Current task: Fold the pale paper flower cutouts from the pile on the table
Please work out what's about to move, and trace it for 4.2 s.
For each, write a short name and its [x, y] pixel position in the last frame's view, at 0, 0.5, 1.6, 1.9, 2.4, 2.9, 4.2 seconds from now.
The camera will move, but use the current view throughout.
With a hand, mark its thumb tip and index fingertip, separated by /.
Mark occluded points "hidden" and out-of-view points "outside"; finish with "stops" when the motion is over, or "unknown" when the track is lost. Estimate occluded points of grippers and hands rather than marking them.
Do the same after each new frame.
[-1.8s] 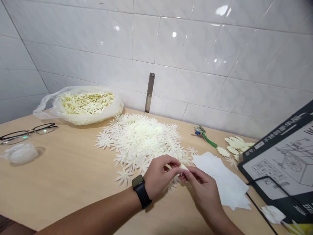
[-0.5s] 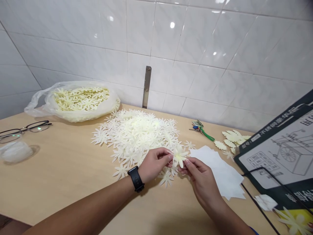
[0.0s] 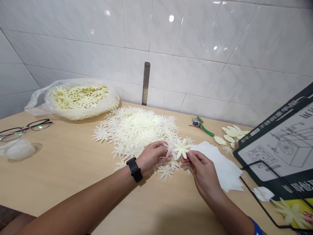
stack of pale paper flower cutouts: [181, 149] [176, 153] [181, 150] [181, 150] [178, 151] [173, 157] [167, 154]
left hand: [170, 148]/[168, 146] [179, 157]/[173, 148] [168, 144]/[165, 142] [166, 139]/[161, 149] [164, 140]/[166, 138] [180, 153]/[181, 157] [181, 162]/[174, 156]
right hand: [188, 152]/[185, 156] [182, 157]/[179, 159] [187, 153]/[184, 156] [187, 153]/[184, 156] [186, 154]/[181, 158] [180, 159]/[175, 166] [175, 165]/[178, 164]

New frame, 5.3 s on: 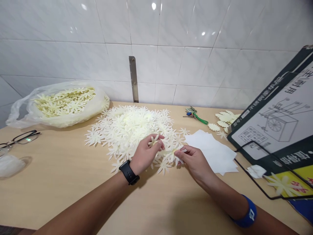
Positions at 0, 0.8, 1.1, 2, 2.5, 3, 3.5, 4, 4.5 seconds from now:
stack of pale paper flower cutouts: [156, 140] [158, 144] [158, 146] [154, 141] hidden hidden hidden hidden [157, 147]
left hand: [164, 140]/[164, 139] [169, 145]/[165, 146] [170, 145]/[168, 149] [163, 140]/[159, 147] [166, 141]/[160, 149] [168, 144]/[160, 148] [163, 137]/[160, 142] [165, 140]/[163, 147] [171, 148]/[169, 152]
right hand: [174, 151]/[178, 159] [173, 150]/[172, 148] [170, 151]/[173, 160] [173, 149]/[175, 159] [173, 149]/[175, 159] [175, 147]/[178, 143] [176, 147]/[177, 154] [175, 148]/[176, 141] [173, 151]/[176, 159]

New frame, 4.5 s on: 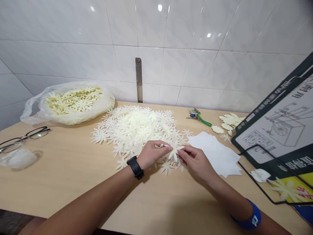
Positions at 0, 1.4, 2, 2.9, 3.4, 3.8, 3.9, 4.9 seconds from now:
stack of pale paper flower cutouts: [161, 146] [158, 140] [172, 151] [185, 147] [183, 156] [184, 155] [185, 154] [192, 150]
small stack of pale paper flower cutouts: hidden hidden hidden [166, 140] [165, 146] [163, 146] [163, 146] [159, 142]
left hand: [175, 147]/[173, 152] [165, 138]/[167, 141] [178, 149]/[175, 155] [167, 139]/[165, 143] [172, 145]/[165, 147] [171, 143]/[173, 143] [171, 142]/[173, 142] [164, 137]/[167, 139]
right hand: [177, 151]/[180, 159] [182, 146]/[184, 144] [180, 149]/[180, 152] [187, 143]/[190, 146] [182, 149]/[181, 146] [182, 149]/[180, 141] [182, 148]/[181, 140] [185, 143]/[184, 140]

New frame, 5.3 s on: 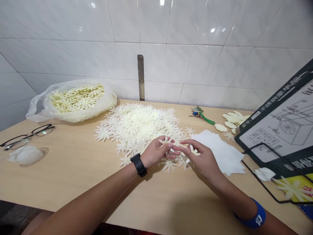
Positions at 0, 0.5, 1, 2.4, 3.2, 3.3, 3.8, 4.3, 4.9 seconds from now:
small stack of pale paper flower cutouts: [167, 144] [169, 150] [166, 141] [165, 141] [169, 148] [170, 149] [162, 141] [166, 144] [166, 143]
left hand: [179, 143]/[175, 144] [183, 151]/[173, 154] [177, 143]/[172, 145] [177, 148]/[171, 145] [179, 145]/[177, 149] [182, 149]/[178, 153] [175, 142]/[170, 147] [174, 140]/[173, 143] [177, 144]/[172, 149]
right hand: [182, 147]/[180, 145] [179, 149]/[178, 151] [181, 148]/[181, 152] [180, 149]/[178, 150] [180, 147]/[180, 149] [180, 149]/[179, 150] [181, 146]/[180, 151] [183, 144]/[182, 143] [182, 145]/[181, 150]

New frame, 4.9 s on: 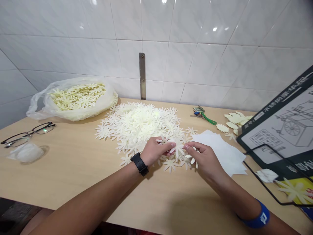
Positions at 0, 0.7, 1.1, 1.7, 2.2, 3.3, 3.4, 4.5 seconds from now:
stack of pale paper flower cutouts: [193, 157] [193, 158] [194, 157] [194, 155] [189, 155] [182, 142] stops
small stack of pale paper flower cutouts: [167, 143] [171, 148] [176, 147] [170, 146] hidden hidden hidden hidden
left hand: [179, 144]/[174, 149] [185, 151]/[178, 154] [179, 144]/[173, 148] [178, 141]/[175, 147] [181, 145]/[183, 151] [182, 151]/[183, 150] [182, 152]/[183, 149] [167, 135]/[168, 137]
right hand: [184, 145]/[182, 150] [183, 147]/[181, 149] [185, 145]/[184, 149] [186, 144]/[183, 144] [187, 144]/[183, 137] [182, 151]/[175, 148] [182, 151]/[175, 146] [182, 149]/[180, 156]

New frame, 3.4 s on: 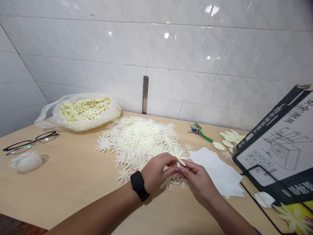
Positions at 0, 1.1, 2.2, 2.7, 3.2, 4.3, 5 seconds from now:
stack of pale paper flower cutouts: [179, 158] [179, 160] [176, 162] [176, 163] [178, 162] [179, 167] [166, 152]
left hand: [178, 168]/[179, 165] [165, 150]/[165, 152] [180, 169]/[179, 159] [167, 150]/[165, 152] [165, 148]/[160, 151] [178, 166]/[180, 163] [170, 151]/[167, 151]
right hand: [178, 167]/[172, 162] [178, 165]/[177, 172] [179, 164]/[180, 175] [179, 163]/[180, 175] [179, 163]/[181, 171] [179, 166]/[183, 174] [184, 160]/[184, 171]

